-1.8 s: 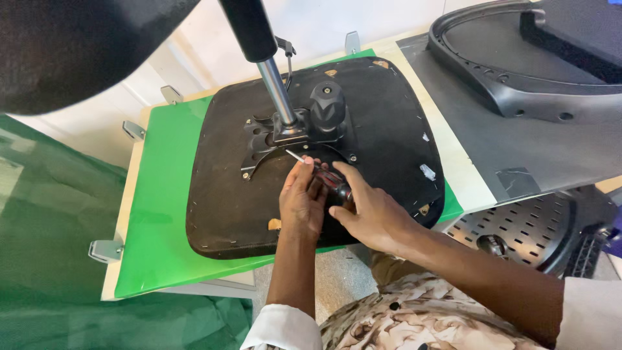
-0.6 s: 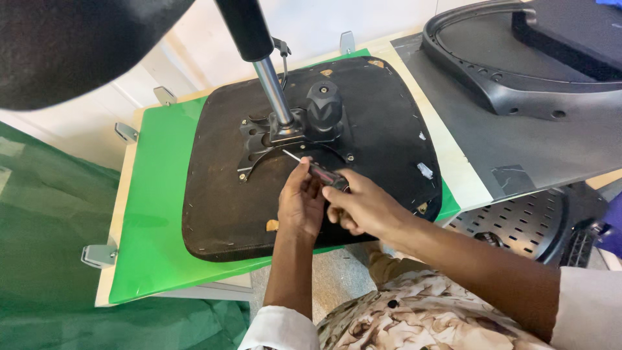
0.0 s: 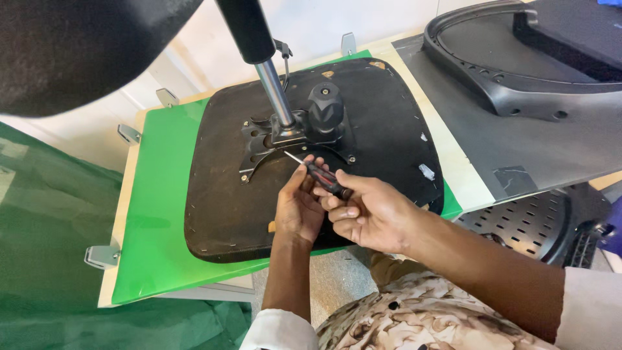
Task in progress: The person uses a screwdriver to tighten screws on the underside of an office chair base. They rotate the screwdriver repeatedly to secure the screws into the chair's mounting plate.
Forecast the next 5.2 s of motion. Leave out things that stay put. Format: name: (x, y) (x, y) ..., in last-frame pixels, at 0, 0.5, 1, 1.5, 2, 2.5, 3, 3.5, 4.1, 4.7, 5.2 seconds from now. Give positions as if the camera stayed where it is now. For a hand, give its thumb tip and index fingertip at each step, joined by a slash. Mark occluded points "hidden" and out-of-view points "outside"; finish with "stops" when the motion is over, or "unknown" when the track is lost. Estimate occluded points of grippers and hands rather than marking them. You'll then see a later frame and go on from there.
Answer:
right hand: (336, 169)/(325, 191) (340, 167)/(329, 189) (329, 174)/(317, 195) (334, 165)/(322, 187) (335, 170)/(326, 188) (331, 182)/(324, 198) (335, 181)/(333, 196) (335, 176)/(331, 185) (330, 174)/(326, 192) (332, 177)/(321, 195) (332, 180)/(327, 193)

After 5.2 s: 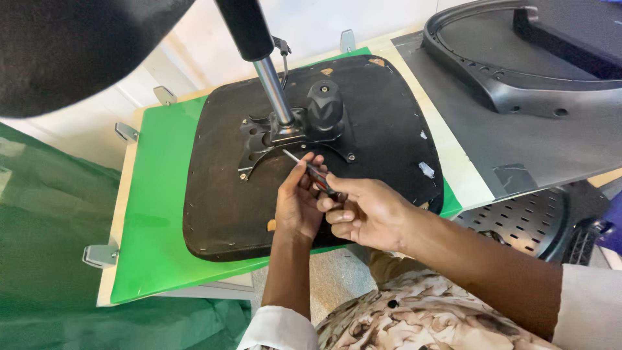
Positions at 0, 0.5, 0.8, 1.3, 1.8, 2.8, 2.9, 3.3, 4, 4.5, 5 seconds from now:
left hand: (301, 162)/(311, 156) (299, 160)/(308, 158) (301, 154)/(306, 161) (301, 157)/(308, 159) (300, 162)/(309, 164) (296, 163)/(302, 156) (300, 159)/(308, 161) (298, 164)/(309, 158) (299, 158)/(305, 164) (301, 157)/(307, 165) (302, 145)/(306, 157)
right hand: (333, 178)/(328, 191) (323, 184)/(318, 184) (317, 196)/(324, 157) (325, 193)/(328, 176) (327, 186)/(328, 179) (323, 169)/(315, 195) (317, 202)/(324, 185) (328, 173)/(322, 189) (309, 198)/(316, 159) (310, 200)/(312, 163) (325, 188)/(325, 159)

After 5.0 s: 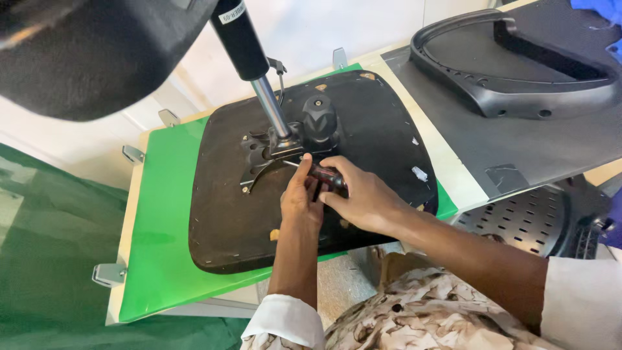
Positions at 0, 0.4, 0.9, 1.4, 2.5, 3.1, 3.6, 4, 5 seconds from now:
black and red screwdriver: (322, 176) (324, 166) (330, 160) (354, 78) (365, 50) (360, 42) (340, 16) (323, 19) (304, 32)
left hand: (305, 156)/(309, 167) (309, 152)/(316, 153) (315, 150)/(322, 145) (315, 107)/(301, 96) (335, 88)/(299, 47) (333, 88)/(303, 52) (333, 67)/(317, 44) (327, 69)/(315, 50) (324, 67)/(318, 51)
right hand: (326, 195)/(327, 167) (332, 163)/(325, 173) (343, 160)/(336, 169) (381, 64)/(373, 56) (372, 40)/(372, 26) (363, 28)/(365, 23) (333, 8)/(349, 6) (325, 6)/outside (325, 33)/outside

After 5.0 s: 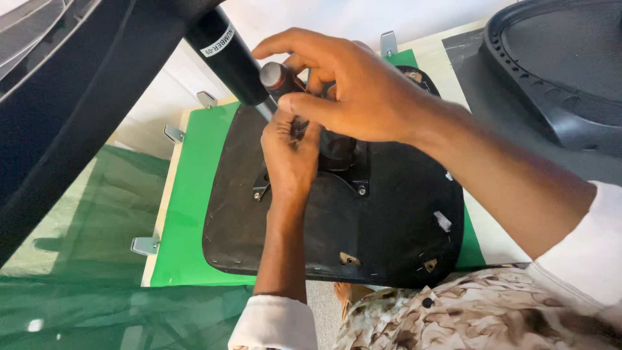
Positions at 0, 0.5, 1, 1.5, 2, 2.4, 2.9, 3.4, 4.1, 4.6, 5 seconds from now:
black and red screwdriver: (286, 93) (290, 93) (292, 83) (293, 79) (293, 78) (304, 79) (301, 75) (305, 78) (313, 94) (297, 95) (320, 89)
left hand: (318, 115)/(312, 98) (320, 115)/(320, 105) (320, 102)/(312, 87) (313, 105)/(304, 92) (328, 106)/(297, 93) (322, 116)/(322, 93) (320, 102)/(305, 86) (325, 107)/(306, 92) (335, 110)/(311, 93) (320, 110)/(294, 96) (328, 117)/(327, 96)
right hand: (297, 111)/(269, 62) (287, 111)/(261, 72) (274, 100)/(264, 59) (284, 93)/(284, 54) (292, 97)/(292, 62) (303, 105)/(284, 64) (285, 92)/(287, 57) (291, 101)/(312, 62) (290, 119)/(317, 82) (295, 114)/(285, 84) (302, 109)/(302, 57)

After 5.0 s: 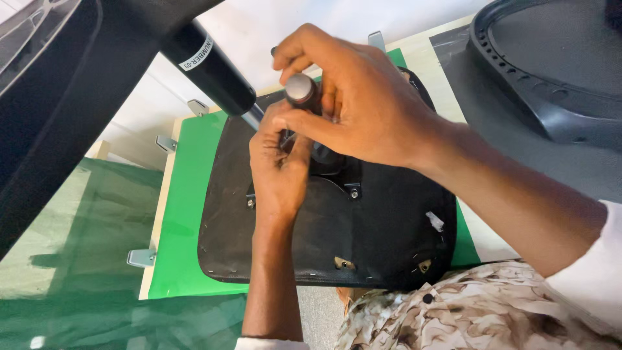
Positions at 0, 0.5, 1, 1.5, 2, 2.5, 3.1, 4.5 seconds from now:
black and red screwdriver: (304, 98) (296, 106) (288, 116) (288, 107) (290, 104) (288, 94) (291, 104) (301, 110)
left hand: (315, 125)/(312, 104) (313, 124)/(292, 113) (310, 124)/(291, 113) (314, 125)/(288, 112) (312, 131)/(296, 100) (309, 119)/(291, 95) (313, 125)/(291, 102) (317, 125)/(297, 104)
right hand: (286, 120)/(282, 67) (281, 126)/(269, 83) (276, 141)/(286, 99) (274, 131)/(284, 87) (288, 121)/(278, 85) (287, 109)/(264, 68) (289, 124)/(280, 86) (301, 138)/(270, 75)

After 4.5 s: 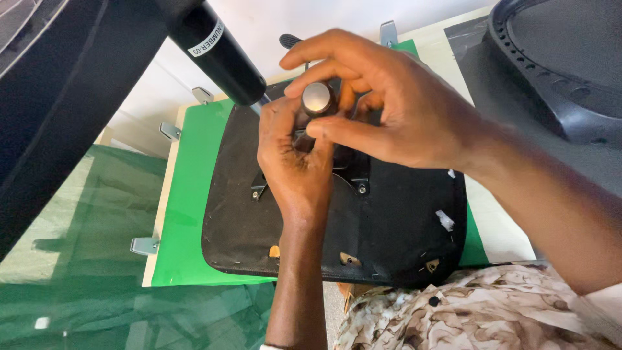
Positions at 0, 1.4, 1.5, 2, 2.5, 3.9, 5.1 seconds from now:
left hand: (332, 118)/(313, 96) (339, 120)/(314, 96) (333, 126)/(313, 103) (339, 122)/(313, 101) (335, 123)/(309, 102) (336, 117)/(308, 88) (328, 121)/(297, 97)
right hand: (320, 133)/(290, 64) (315, 137)/(310, 99) (307, 138)/(324, 98) (307, 132)/(305, 86) (317, 126)/(299, 91) (313, 126)/(296, 95) (308, 132)/(285, 85)

